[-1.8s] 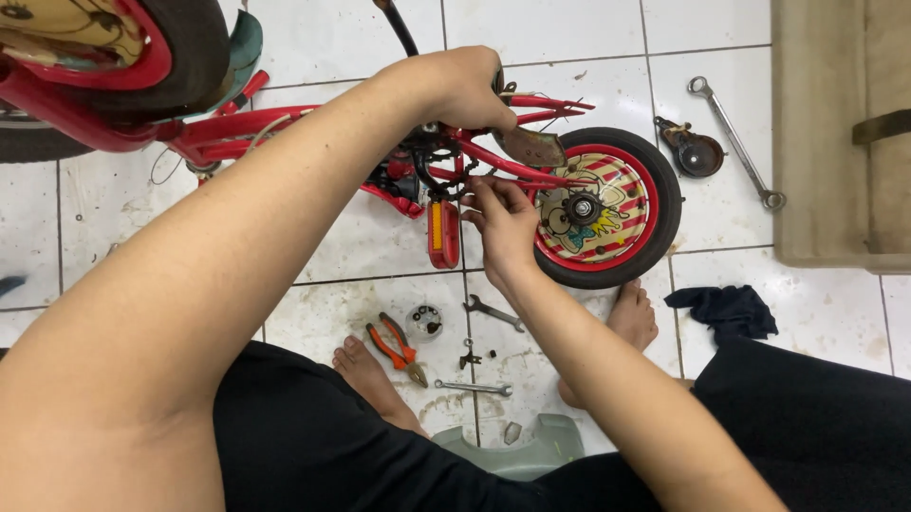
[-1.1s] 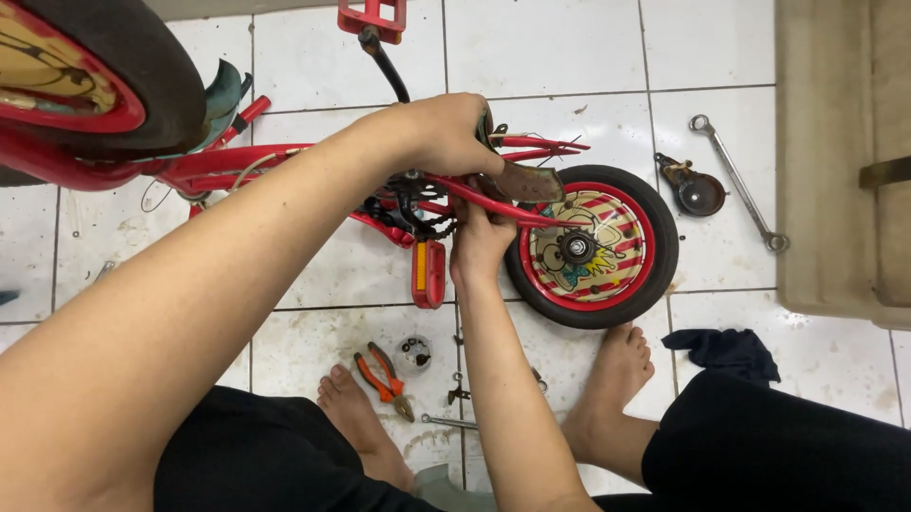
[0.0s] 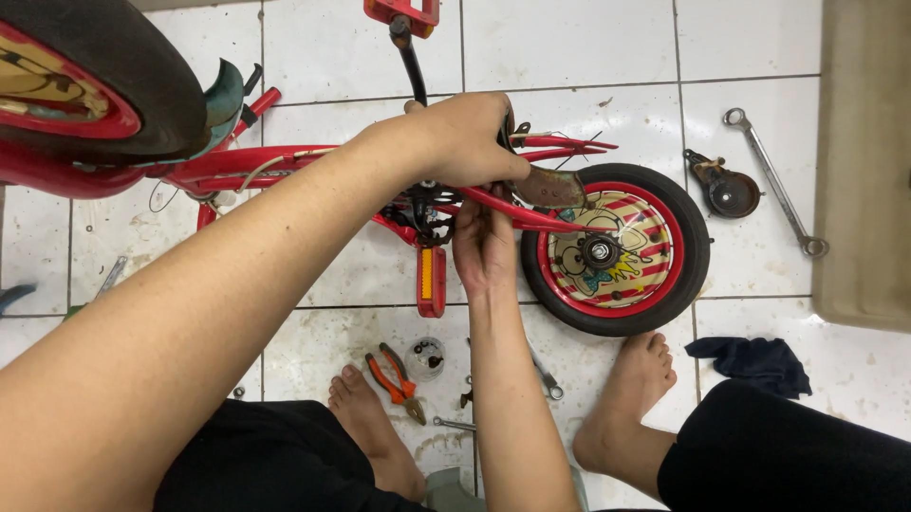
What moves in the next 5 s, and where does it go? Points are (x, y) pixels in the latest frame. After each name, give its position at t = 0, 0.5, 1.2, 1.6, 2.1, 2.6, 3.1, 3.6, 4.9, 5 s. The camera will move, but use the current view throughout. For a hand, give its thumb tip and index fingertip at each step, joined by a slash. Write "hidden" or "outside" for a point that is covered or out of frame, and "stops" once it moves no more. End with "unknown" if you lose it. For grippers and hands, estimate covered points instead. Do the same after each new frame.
left hand: (520, 173)/(496, 144) (518, 174)/(496, 144) (516, 174)/(494, 154) (514, 174)/(492, 150) (517, 171)/(491, 154) (519, 171)/(492, 162) (521, 171)/(493, 163) (525, 173)/(491, 168) (518, 174)/(488, 171) (522, 183)/(485, 164)

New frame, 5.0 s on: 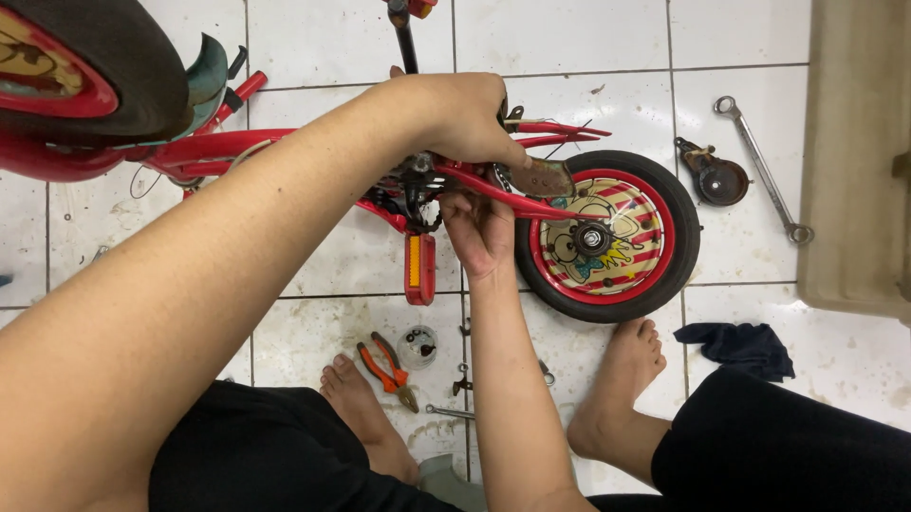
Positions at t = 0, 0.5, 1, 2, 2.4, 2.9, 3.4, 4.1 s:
rusty green rear mudguard: (535, 175) (524, 142) (523, 138) stops
left hand: (517, 165)/(478, 146) (486, 146)/(489, 104) (471, 141)/(481, 135) (475, 137)/(486, 131) (466, 138)/(492, 127) (469, 145)/(495, 103) (467, 138)/(491, 106) (460, 140)/(483, 117)

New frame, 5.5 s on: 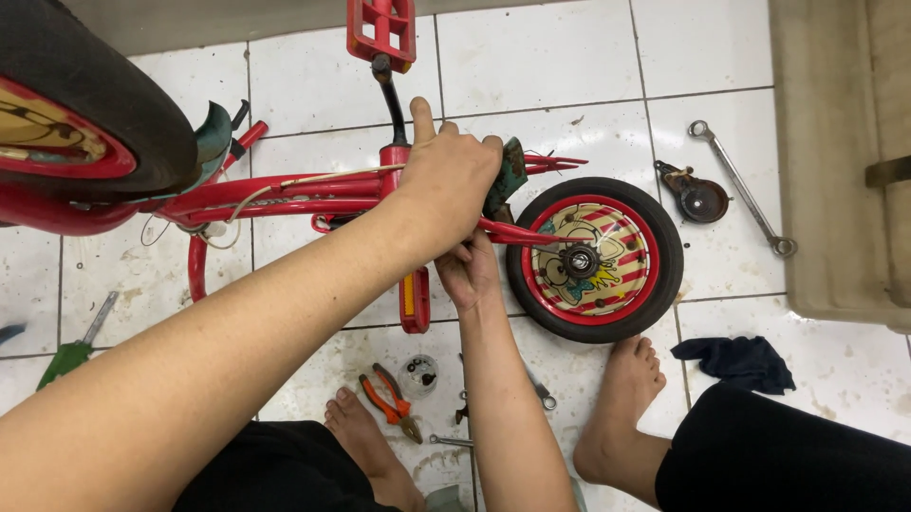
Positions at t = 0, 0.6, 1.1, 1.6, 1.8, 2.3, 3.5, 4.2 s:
rusty green rear mudguard: (510, 172) (510, 173) (510, 171) (503, 176) (497, 179) (486, 191) stops
left hand: (454, 191)/(474, 158) (451, 186)/(473, 161) (463, 185)/(465, 166) (465, 181)/(468, 158) (464, 176)/(468, 161) (467, 173)/(471, 160) (523, 321)/(553, 294) (430, 338)/(444, 332)
right hand: (458, 223)/(468, 218) (464, 221)/(473, 217) (466, 217)/(470, 213) (471, 217)/(478, 215) (473, 217)/(477, 213) (470, 237)/(460, 225) (497, 354)/(482, 355) (461, 322)/(443, 314)

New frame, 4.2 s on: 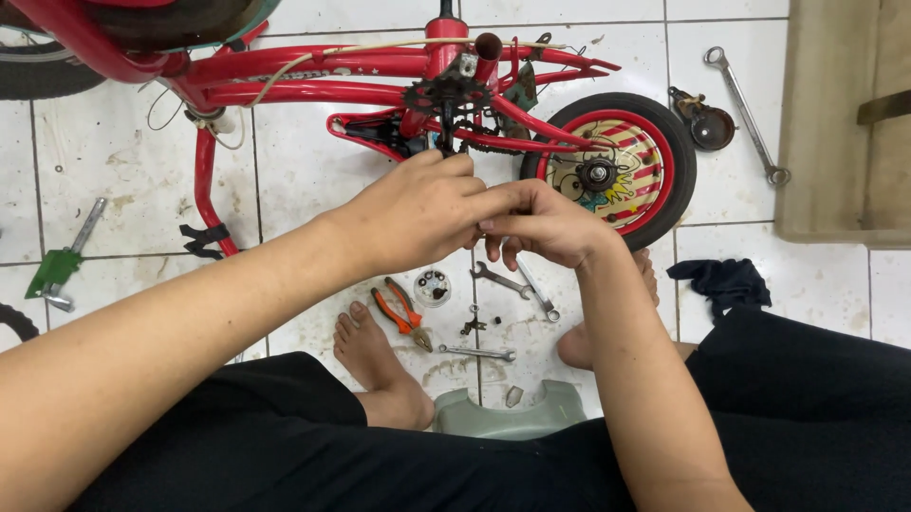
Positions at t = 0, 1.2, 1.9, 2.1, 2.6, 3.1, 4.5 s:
left hand: (468, 230)/(485, 221) (432, 125)/(418, 111) (361, 152)/(342, 144) (327, 171)/(310, 161) (296, 182)/(283, 182) (284, 183)/(285, 183) (256, 212)/(274, 191)
right hand: (489, 227)/(470, 220) (480, 312)/(490, 309) (447, 231)/(428, 218) (435, 223)/(406, 204) (418, 198)/(400, 168) (374, 195)/(345, 171) (418, 239)/(399, 238)

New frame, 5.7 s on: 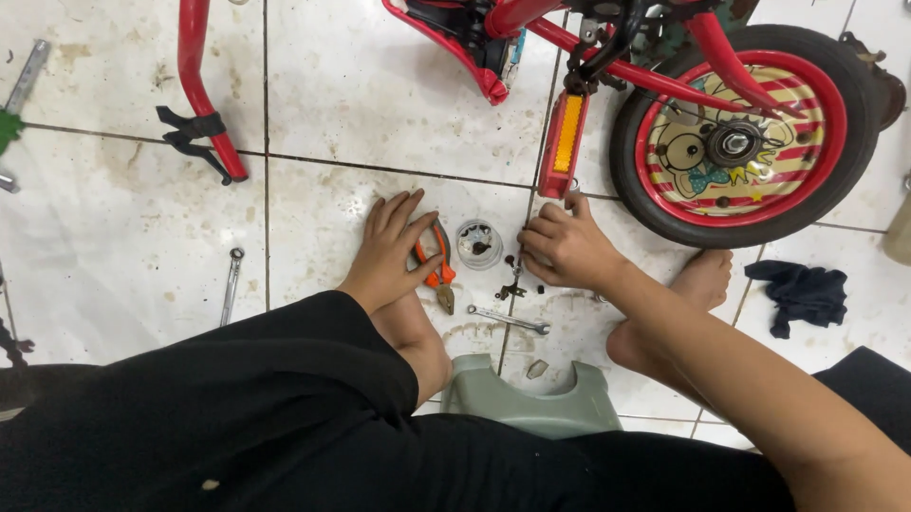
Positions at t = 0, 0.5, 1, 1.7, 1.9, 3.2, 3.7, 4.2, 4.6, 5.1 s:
small dark bolt: hidden (517, 278) (514, 277) (508, 275) (499, 294) (496, 277) (483, 261) stops
left hand: (445, 258)/(437, 212) (445, 259)/(435, 213) (446, 264)/(434, 212) (446, 261)/(425, 224) (468, 297)/(462, 276) (471, 271)/(474, 259) (474, 269)/(476, 256) stops
right hand: (521, 250)/(525, 243) (519, 263)/(521, 260) (498, 278)/(496, 270) (508, 279)/(507, 270) (503, 304)/(500, 290) (502, 283)/(497, 274) (493, 270)/(491, 262) stops

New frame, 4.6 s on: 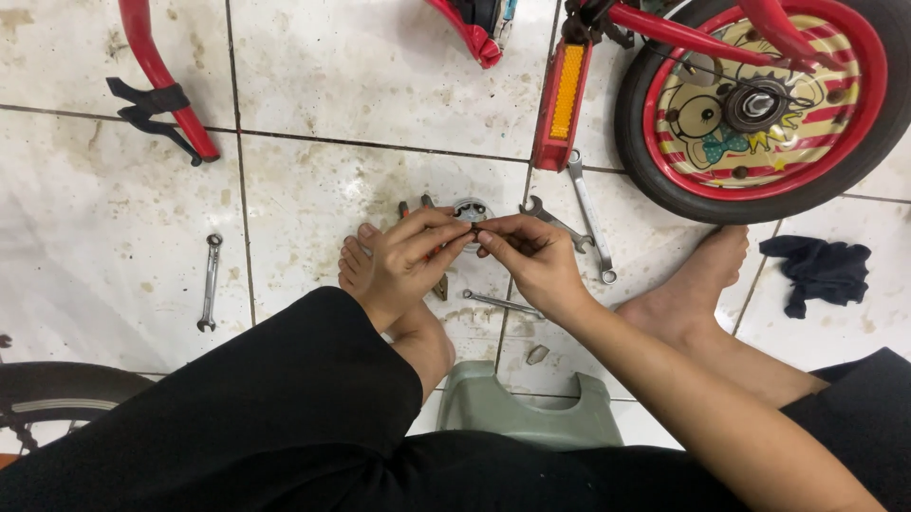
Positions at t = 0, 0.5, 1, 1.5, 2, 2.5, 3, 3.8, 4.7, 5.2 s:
small dark bolt: (475, 229) (476, 229) (477, 225) (474, 221) (479, 222) (483, 221) (489, 244) (491, 240) (497, 255) (495, 245)
small metal nut: hidden hidden hidden (473, 214) (478, 212) (483, 210) (495, 253) (495, 248) (495, 253) (495, 255)
left hand: (463, 237)/(469, 225) (464, 235)/(470, 223) (464, 230)/(468, 217) (466, 225)/(468, 213) (468, 227)/(474, 217) (479, 236)/(478, 219) (485, 258)/(486, 247) (486, 253)/(482, 239) (491, 266)/(492, 253) (489, 259)/(483, 240)
right hand: (482, 235)/(480, 225) (478, 237)/(479, 229) (487, 230)/(486, 225) (481, 227)/(481, 217) (481, 221)/(477, 227) (492, 225)/(491, 223) (499, 245)/(491, 241) (496, 247)/(494, 238) (505, 253)/(509, 266) (500, 245)/(499, 250)

